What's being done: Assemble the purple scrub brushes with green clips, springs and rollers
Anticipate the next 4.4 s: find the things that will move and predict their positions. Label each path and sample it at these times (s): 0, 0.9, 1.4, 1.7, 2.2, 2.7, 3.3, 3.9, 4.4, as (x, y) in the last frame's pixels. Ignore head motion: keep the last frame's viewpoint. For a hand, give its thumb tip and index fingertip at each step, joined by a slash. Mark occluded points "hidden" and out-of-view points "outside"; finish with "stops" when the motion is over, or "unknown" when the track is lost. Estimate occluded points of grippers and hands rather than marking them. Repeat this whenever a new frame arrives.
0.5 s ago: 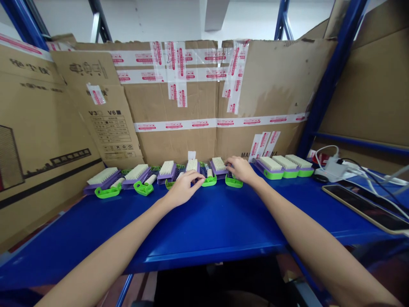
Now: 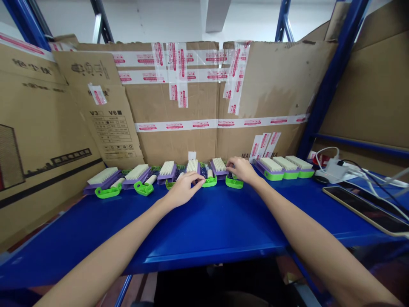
green plastic clip: (235, 183) (235, 183) (235, 183) (232, 185) (234, 185) (239, 184) (237, 186) (201, 209) (200, 211)
purple scrub brush: (219, 167) (219, 167) (217, 167) (218, 166) (224, 167) stops
left hand: (204, 181)/(205, 183) (203, 181)/(204, 183) (204, 181)/(206, 184) (204, 181)/(205, 183) (204, 181)/(205, 184) (203, 180)/(204, 183) (202, 181)/(203, 182) (195, 173)/(196, 175) (195, 173)/(196, 175)
right hand: (227, 168)/(227, 168) (213, 168)/(225, 166) (212, 169)/(226, 167) (212, 171)/(226, 167) (220, 171)/(232, 167) (226, 171)/(238, 161) (237, 191)/(238, 188) (201, 219)/(203, 208) (220, 167)/(224, 167)

